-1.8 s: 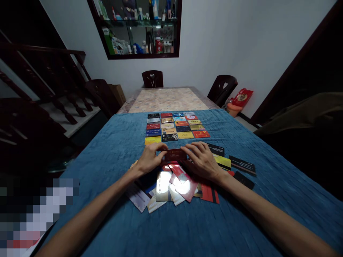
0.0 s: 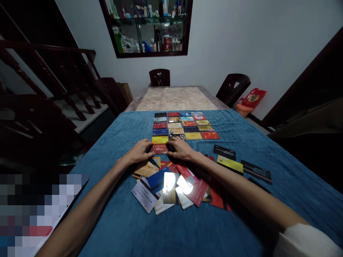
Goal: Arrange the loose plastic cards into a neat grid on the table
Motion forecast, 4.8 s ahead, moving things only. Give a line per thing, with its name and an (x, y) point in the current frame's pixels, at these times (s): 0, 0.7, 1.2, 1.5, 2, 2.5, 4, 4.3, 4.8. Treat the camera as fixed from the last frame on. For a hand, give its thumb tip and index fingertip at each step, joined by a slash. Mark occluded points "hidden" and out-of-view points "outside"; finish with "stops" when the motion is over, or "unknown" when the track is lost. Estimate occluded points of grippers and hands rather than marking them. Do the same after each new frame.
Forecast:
bright red card with gold print: (184, 171) (184, 171) (184, 171) (184, 171) (184, 171) (187, 175) (191, 172) (191, 165) (191, 162)
left hand: (155, 152)/(156, 147) (155, 152)/(155, 150) (154, 153)/(154, 150) (154, 150)/(156, 147) (169, 161)/(176, 155) (179, 175)/(191, 168) (184, 174)/(184, 178) (183, 163)/(186, 168) (179, 161)/(185, 162)
right hand: (166, 153)/(166, 147) (165, 153)/(166, 147) (166, 152)/(166, 146) (170, 150)/(169, 144) (188, 163)/(187, 157) (185, 187)/(188, 171) (198, 176)/(193, 173) (200, 168)/(196, 168) (199, 166)/(197, 167)

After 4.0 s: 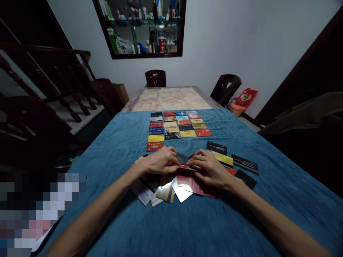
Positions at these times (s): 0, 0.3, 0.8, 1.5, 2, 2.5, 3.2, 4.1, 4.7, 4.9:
bright red card with gold print: (185, 167) (185, 160) (185, 158) (191, 156) (192, 155) (189, 154) (188, 156) (190, 152) (204, 146) (206, 141)
left hand: (178, 168)/(179, 172) (178, 158)/(180, 164) (174, 157)/(180, 158) (180, 157)/(185, 157) (179, 158)/(186, 159) (178, 159)/(184, 161) (181, 157)/(185, 153) (179, 150)/(183, 150) (191, 150)/(198, 142) (194, 147)/(200, 137)
right hand: (192, 171)/(187, 168) (193, 163)/(189, 163) (192, 161)/(191, 162) (195, 159)/(190, 159) (199, 158)/(194, 156) (198, 155)/(194, 154) (196, 154)/(192, 155) (198, 155)/(192, 146) (210, 151)/(207, 139) (211, 147)/(209, 136)

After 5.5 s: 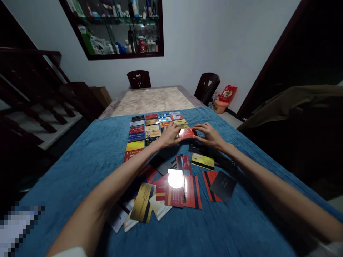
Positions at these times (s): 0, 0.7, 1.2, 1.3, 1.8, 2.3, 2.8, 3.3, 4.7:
left hand: (181, 140)/(181, 133) (181, 138)/(180, 135) (182, 138)/(180, 137) (181, 138)/(180, 137) (182, 137)/(183, 139) (186, 142)/(189, 142) (190, 152)/(196, 151) (192, 151)/(193, 153) (191, 143)/(193, 146)
right hand: (193, 137)/(190, 131) (192, 137)/(191, 135) (191, 136)/(190, 134) (191, 136)/(190, 134) (191, 136)/(191, 134) (196, 139)/(194, 133) (201, 144)/(198, 139) (201, 149)/(199, 147) (207, 147)/(202, 142)

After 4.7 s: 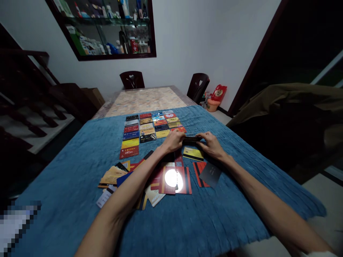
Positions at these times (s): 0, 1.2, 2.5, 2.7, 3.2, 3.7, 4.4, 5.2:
black card with white text: (191, 141) (184, 138) (156, 129) (150, 127) (140, 121) (133, 116) stops
left hand: (183, 138)/(185, 141) (174, 137)/(179, 137) (148, 135)/(152, 122) (143, 133)/(145, 122) (132, 126)/(135, 117) (129, 122)/(131, 115) (128, 121)/(131, 119) (127, 123)/(132, 121)
right hand: (197, 141)/(193, 138) (191, 142)/(187, 133) (162, 132)/(157, 123) (157, 129)/(152, 121) (147, 123)/(142, 116) (140, 119)/(137, 114) (138, 119)/(136, 117) (139, 119)/(137, 119)

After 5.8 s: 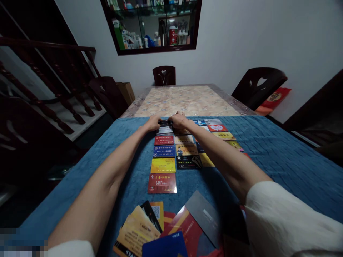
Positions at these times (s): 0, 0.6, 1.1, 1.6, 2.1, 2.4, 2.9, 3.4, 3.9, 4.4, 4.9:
blue plastic card: (164, 246) (164, 246) (164, 246) (164, 246) (164, 246) (160, 250) (162, 232) (159, 227) (159, 227) (167, 220) (163, 205)
left hand: (159, 126)/(163, 124) (155, 123)/(159, 122) (158, 136)/(164, 135) (160, 165)/(169, 162) (161, 210)/(167, 204) outside/(161, 236) (157, 235)/(161, 227) outside/(169, 227) (160, 254)/(168, 231) (154, 240)/(152, 247) (146, 220)/(153, 224)
right hand: (173, 125)/(169, 123) (174, 123)/(171, 122) (174, 135)/(173, 138) (179, 166)/(177, 164) (176, 224)/(173, 216) (176, 243)/(170, 234) (174, 245)/(164, 229) (170, 249)/(161, 219) outside/(160, 221) (178, 232)/(171, 228) (184, 221)/(174, 217)

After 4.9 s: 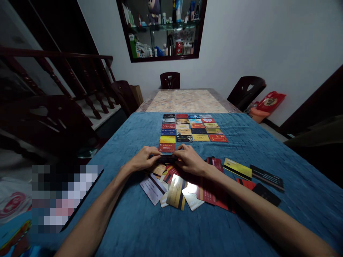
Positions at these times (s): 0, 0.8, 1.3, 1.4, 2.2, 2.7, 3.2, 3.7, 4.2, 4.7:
blue plastic card: (167, 156) (168, 154) (168, 153) (169, 152) (169, 135) (168, 130) stops
left hand: (159, 157)/(162, 161) (159, 153)/(163, 154) (160, 151)/(164, 151) (161, 150)/(165, 149) (162, 140)/(167, 129) (163, 135)/(166, 127) (162, 135)/(165, 130) stops
right hand: (179, 162)/(173, 161) (171, 159)/(169, 149) (172, 156)/(171, 148) (174, 154)/(172, 147) (176, 142)/(174, 130) (175, 135)/(173, 127) (174, 135)/(173, 130) stops

